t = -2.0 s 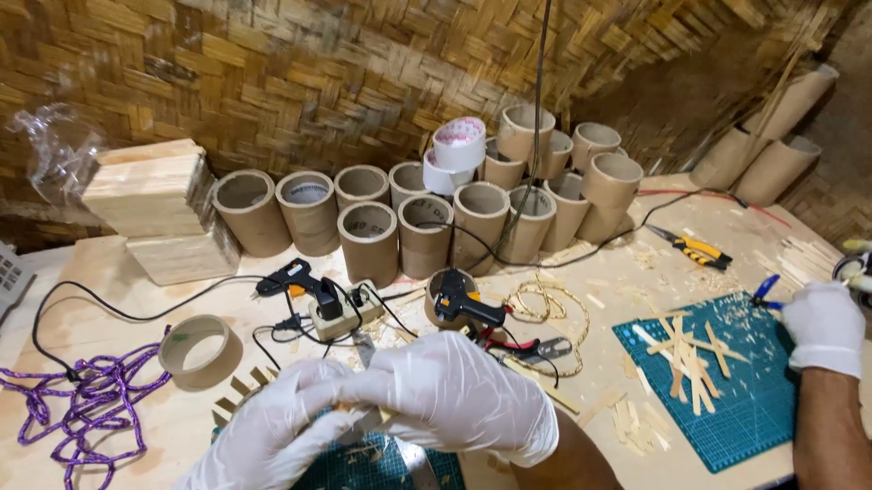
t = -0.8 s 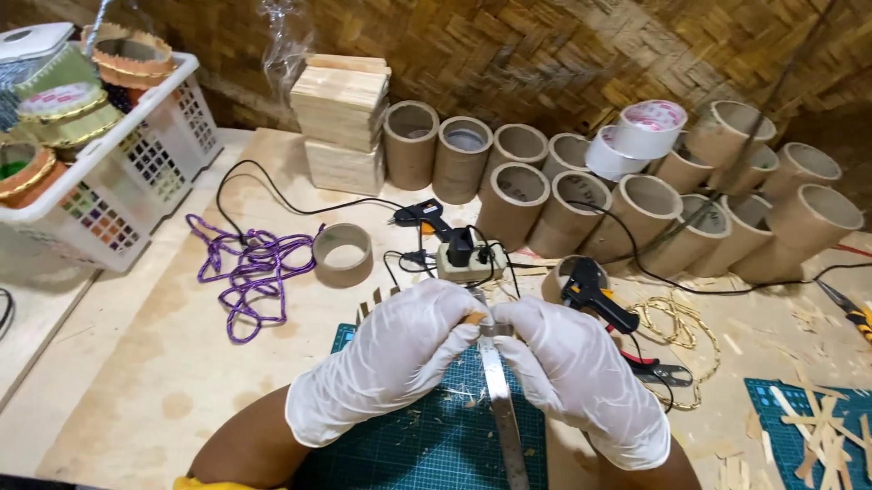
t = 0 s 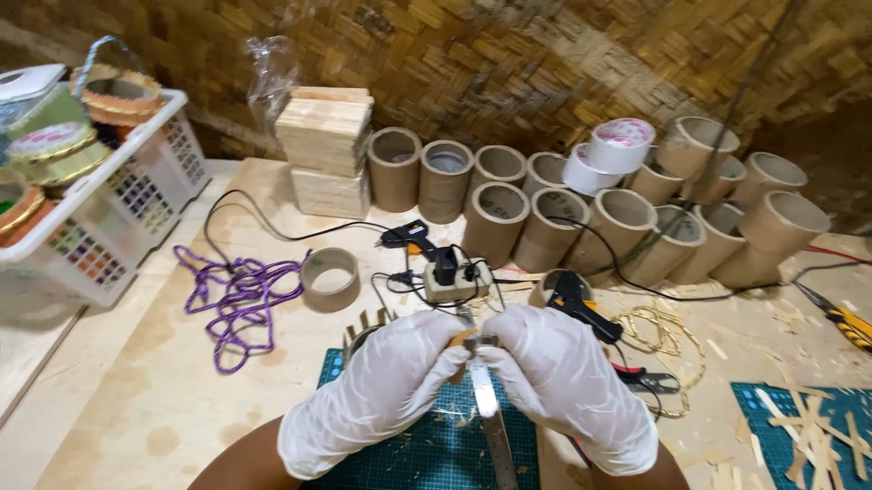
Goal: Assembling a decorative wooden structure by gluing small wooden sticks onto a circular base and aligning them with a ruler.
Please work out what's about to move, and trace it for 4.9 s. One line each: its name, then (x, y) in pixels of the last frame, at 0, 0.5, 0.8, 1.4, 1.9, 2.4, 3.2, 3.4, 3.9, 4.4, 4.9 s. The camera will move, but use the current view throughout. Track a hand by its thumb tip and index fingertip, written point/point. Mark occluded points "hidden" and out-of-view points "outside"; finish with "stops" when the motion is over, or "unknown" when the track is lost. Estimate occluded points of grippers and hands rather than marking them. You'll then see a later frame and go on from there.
small orange-brown wooden stick: (463, 336) (449, 370) (444, 376) (440, 387) (448, 376) (455, 356) (465, 324) (463, 324) (464, 343) (455, 311) (463, 312)
small metal nail clipper: (484, 342) (495, 366) (491, 372) (493, 389) (491, 376) (498, 357) (509, 330) (487, 338) (489, 338) (488, 328) (483, 327)
left hand: (466, 348)/(469, 350) (462, 375)/(467, 381) (460, 379)/(463, 379) (461, 377)/(454, 397) (461, 387)/(463, 392) (469, 353)/(472, 392) (463, 332)/(476, 373) (460, 323)/(472, 378) (464, 354)/(453, 412) (446, 323)/(437, 332) (458, 320)/(441, 326)
right hand: (486, 350)/(484, 337) (506, 369)/(508, 350) (510, 375)/(486, 339) (512, 399)/(497, 378) (507, 382)/(487, 355) (542, 353)/(520, 312) (510, 338)/(490, 319) (497, 344)/(485, 338) (495, 340)/(490, 337) (503, 346)/(482, 322) (489, 342)/(477, 322)

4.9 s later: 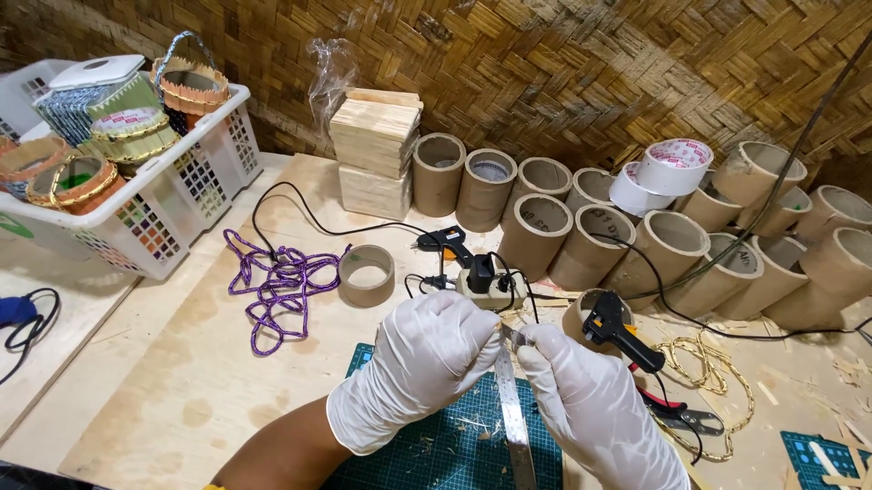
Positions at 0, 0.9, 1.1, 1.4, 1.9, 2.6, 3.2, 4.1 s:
small orange-brown wooden stick: (505, 321) (499, 317) (504, 331) (507, 335) (508, 344) (509, 338) (507, 332) hidden
small metal nail clipper: (523, 339) (559, 317) (531, 344) (522, 352) (525, 354) (532, 338) (521, 344) (526, 327)
left hand: (500, 329)/(481, 333) (490, 329)/(489, 367) (499, 339)/(496, 384) (499, 341)/(492, 391) (501, 347)/(484, 399) (505, 347)/(503, 374) (503, 338)/(489, 338) (506, 326)/(485, 333)
right hand: (529, 355)/(517, 334) (567, 336)/(547, 318) (547, 354)/(524, 337) (538, 357)/(517, 355) (534, 361)/(526, 354) (545, 348)/(526, 337) (535, 354)/(526, 353) (529, 344)/(549, 356)

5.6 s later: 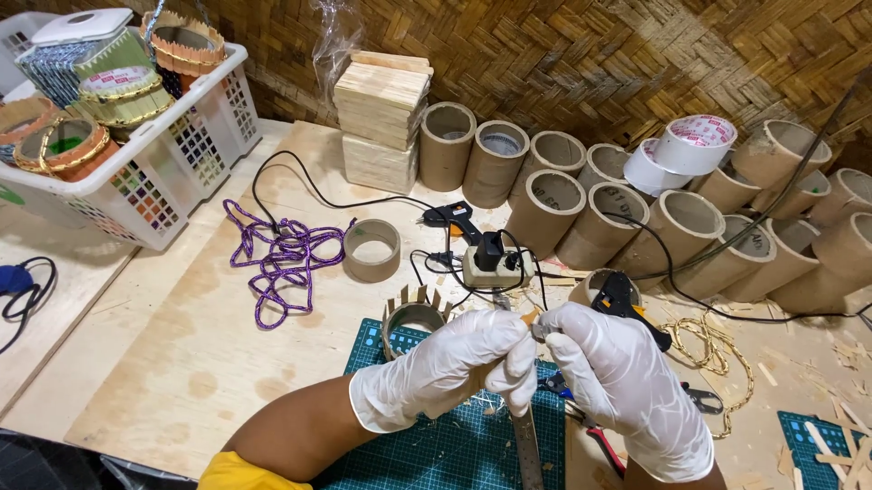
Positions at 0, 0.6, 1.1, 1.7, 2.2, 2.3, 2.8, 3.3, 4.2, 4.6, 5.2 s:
small orange-brown wooden stick: (530, 317) (543, 353) (528, 327) (537, 333) (535, 323) (533, 316) (526, 319) (527, 319) (525, 309) (524, 305) (550, 341)
small metal nail clipper: (544, 331) (563, 312) (549, 340) (548, 344) (551, 321) (551, 312) (543, 326) (540, 328) (577, 300) (563, 322) (597, 318)
left hand: (522, 320)/(513, 373) (538, 364)/(518, 410) (529, 335)/(533, 381) (534, 342)/(518, 387) (531, 329)/(515, 372) (530, 328)/(514, 367) (520, 318)/(498, 341) (522, 321)/(506, 320) (520, 317)/(500, 343) (520, 312)/(526, 356) (543, 325)/(549, 358)
right hand: (555, 338)/(540, 338) (569, 321)/(562, 321) (566, 349)/(543, 338) (560, 347)/(555, 351) (561, 327)/(549, 316) (559, 323)/(548, 310) (555, 340)/(541, 328) (553, 339)/(536, 343) (579, 315)/(579, 319) (576, 328)/(550, 326) (561, 316)/(556, 328)

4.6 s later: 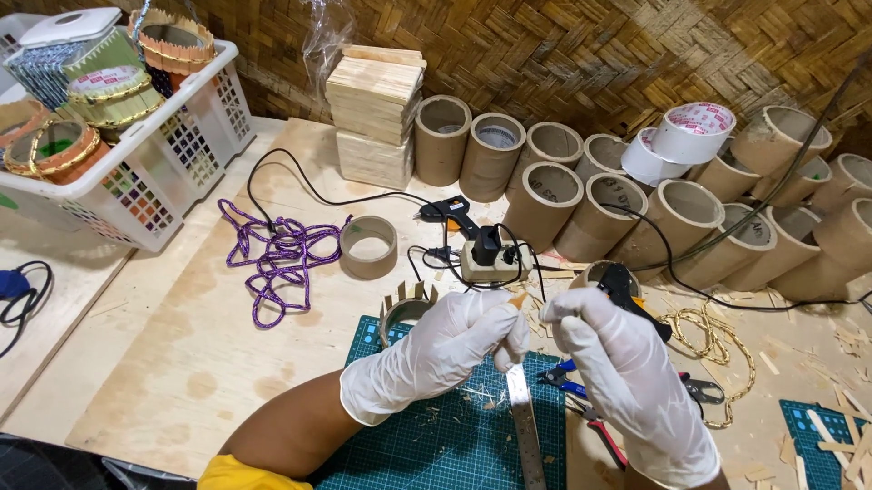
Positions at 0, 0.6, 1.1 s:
small orange-brown wooden stick: (518, 299) (545, 335) (526, 302)
small metal nail clipper: (557, 316) (591, 311) (608, 293)
left hand: (514, 307)/(521, 350) (536, 319)/(544, 352) (527, 312)/(529, 315)
right hand: (570, 322)/(544, 320) (555, 309)/(550, 322) (574, 309)/(560, 285)

